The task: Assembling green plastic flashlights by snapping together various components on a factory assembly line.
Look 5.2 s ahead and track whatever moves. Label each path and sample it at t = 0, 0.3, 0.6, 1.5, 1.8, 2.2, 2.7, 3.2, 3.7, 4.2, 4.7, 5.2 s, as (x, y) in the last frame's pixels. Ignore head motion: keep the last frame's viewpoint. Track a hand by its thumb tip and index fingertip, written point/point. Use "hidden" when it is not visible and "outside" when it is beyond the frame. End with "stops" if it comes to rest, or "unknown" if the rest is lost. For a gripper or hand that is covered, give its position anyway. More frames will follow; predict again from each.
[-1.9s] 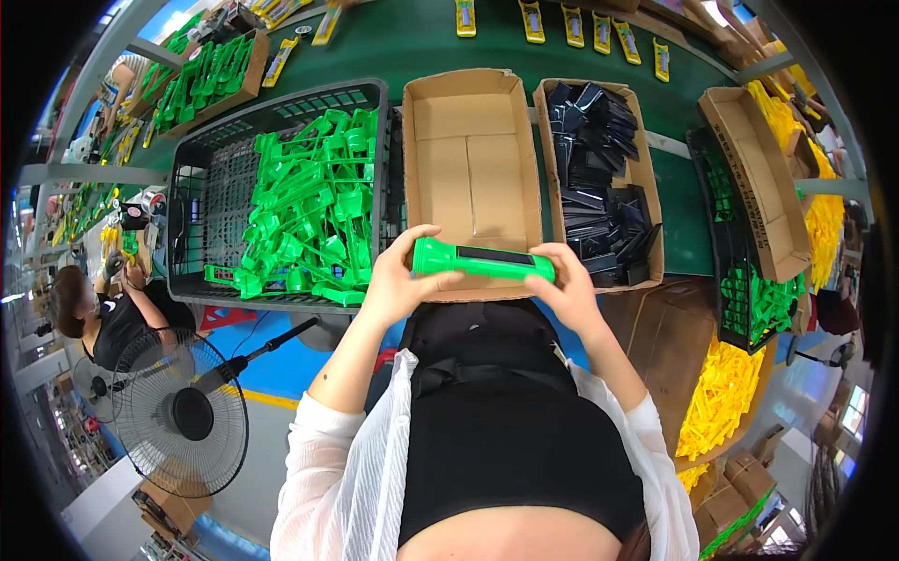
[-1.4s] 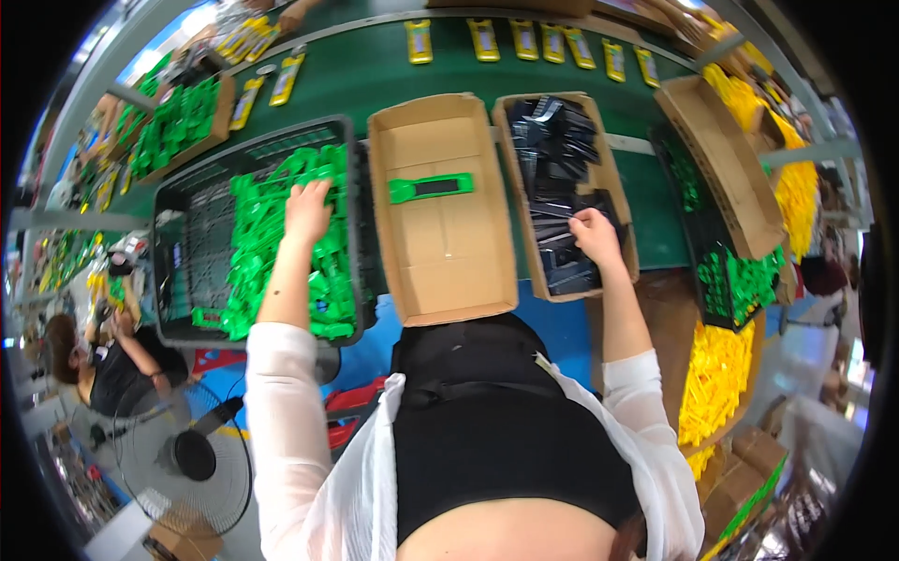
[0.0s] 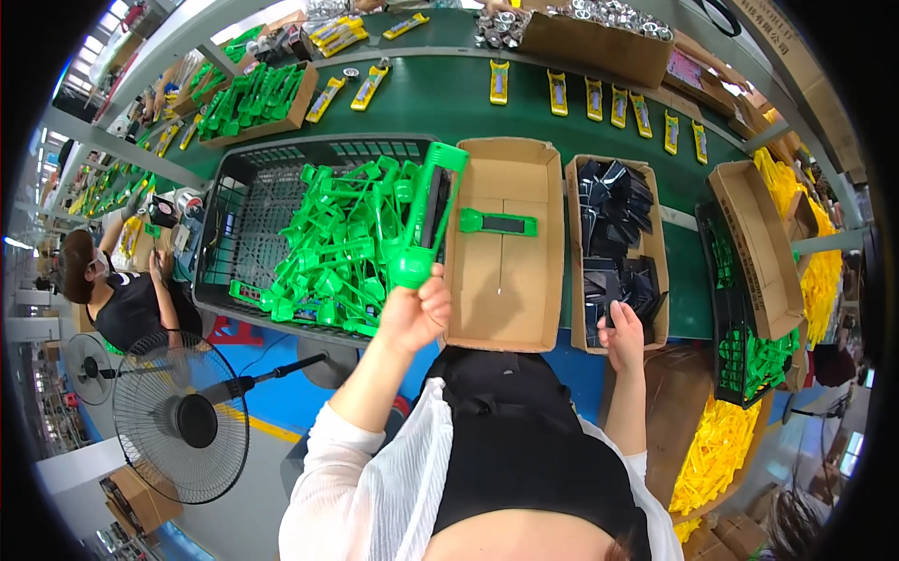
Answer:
green flashlight housing frame: (428, 215) (488, 240) (507, 254) (498, 331) (493, 330) (488, 334) (491, 329) (489, 330) (497, 314) (493, 310) (564, 387) (607, 504)
black rectangular panel: (612, 297) (558, 294) (572, 292) (532, 304) (532, 306) (529, 309) (533, 308) (529, 305) (538, 288) hidden hidden hidden
left hand: (417, 262)/(431, 266) (465, 285)/(481, 295) (482, 293)/(497, 305) (445, 274)/(468, 280) (493, 289)/(468, 287) (454, 274)/(464, 288) (481, 285)/(473, 282) (439, 263)/(465, 280) (481, 284)/(479, 258) (478, 276)/(499, 267) (589, 375)/(590, 368) (627, 516)/(633, 505)
right hand: (615, 303)/(609, 307) (569, 296)/(563, 306) (569, 303)/(560, 302) (529, 322)/(528, 327) (524, 323)/(528, 324) (521, 328)/(528, 329) (521, 329)/(534, 328) (520, 323)/(527, 323) (529, 309)/(540, 303) (517, 297)/(496, 305) (584, 390)/(560, 382) (592, 502)/(593, 497)

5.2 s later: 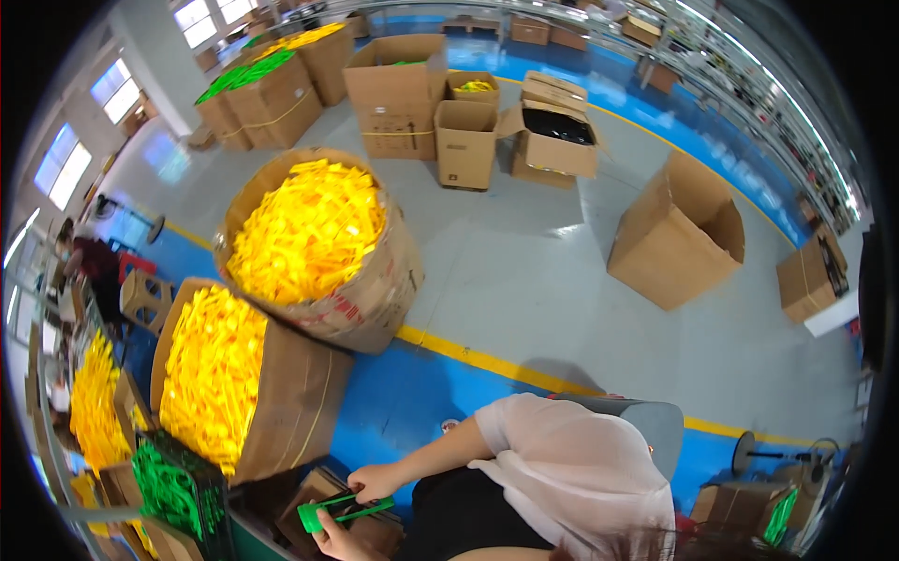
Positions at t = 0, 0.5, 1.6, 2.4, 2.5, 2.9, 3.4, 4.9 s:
green flashlight housing frame: (344, 509) (409, 286) (535, 169) (512, 150) (507, 151) (492, 146) hidden (420, 353)
black rectangular panel: hidden hidden (399, 199) (522, 198) (537, 199) (593, 204) (638, 225) (521, 559)
tall open cardboard box: (466, 143) (466, 143) (466, 143) (469, 145) (465, 146) (458, 144) (445, 198) (413, 369)
left hand: (320, 512)/(314, 504) (389, 270)/(390, 266) (394, 191)/(395, 195) (461, 166)/(463, 169) (489, 174)/(490, 178) (589, 208)/(588, 212) (643, 235)/(642, 236) outside
right hand: (361, 502)/(359, 496) (425, 298)/(426, 301) (538, 168)/(544, 173) (497, 150)/(505, 158) (495, 152)/(502, 158) (479, 143)/(481, 145) (472, 168)/(475, 170) (424, 346)/(420, 340)

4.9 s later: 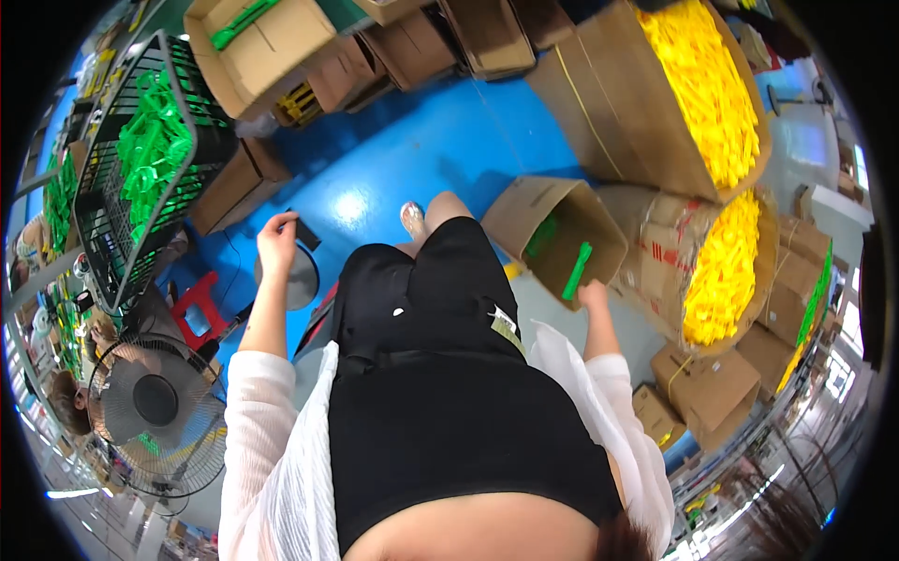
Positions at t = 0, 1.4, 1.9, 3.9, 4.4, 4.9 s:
black rectangular panel: (302, 233) (220, 49) (192, 53) hidden (181, 90) (207, 52)
tall open cardboard box: (555, 236) hidden hidden (543, 266) (543, 266) hidden
green flashlight housing frame: hidden (137, 164) (156, 68) (226, 37) (174, 110) (183, 70)
left hand: (292, 221)/(295, 217) (136, 186)/(135, 185) (150, 95)/(154, 86) (224, 26)/(219, 28) (170, 119)/(169, 123) (178, 98)/(184, 91)
right hand: (582, 281)/(586, 280) (221, 36)/(233, 37) (183, 34)/(203, 27) outside (152, 80)/(166, 63) (189, 38)/(216, 12)

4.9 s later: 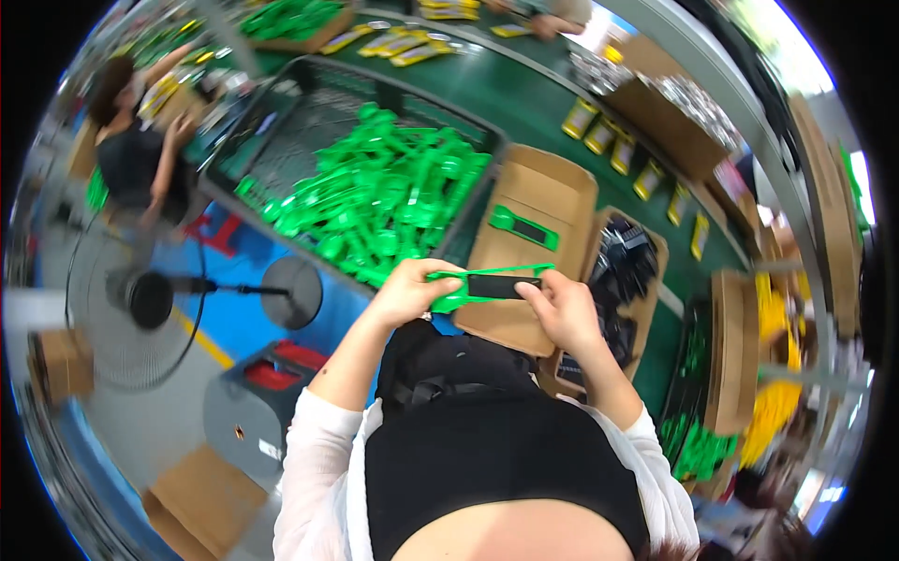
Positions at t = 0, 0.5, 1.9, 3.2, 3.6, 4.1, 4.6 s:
black rectangular panel: (503, 286) (553, 316) (532, 303) (545, 239) stops
green flashlight housing frame: (486, 286) (535, 312) (526, 303) (552, 245) stops
left hand: (456, 285)/(463, 279) (524, 295)/(529, 294) (522, 295)/(523, 289) (524, 343)/(513, 333) (524, 406)/(513, 403) (475, 415)/(469, 416) (440, 355)/(430, 360)
right hand: (519, 289)/(544, 301) (575, 320)/(586, 340) (559, 312)/(568, 326) (554, 444)/(559, 445) (566, 455)/(568, 462) (583, 408)/(581, 426) (569, 342)/(576, 349)

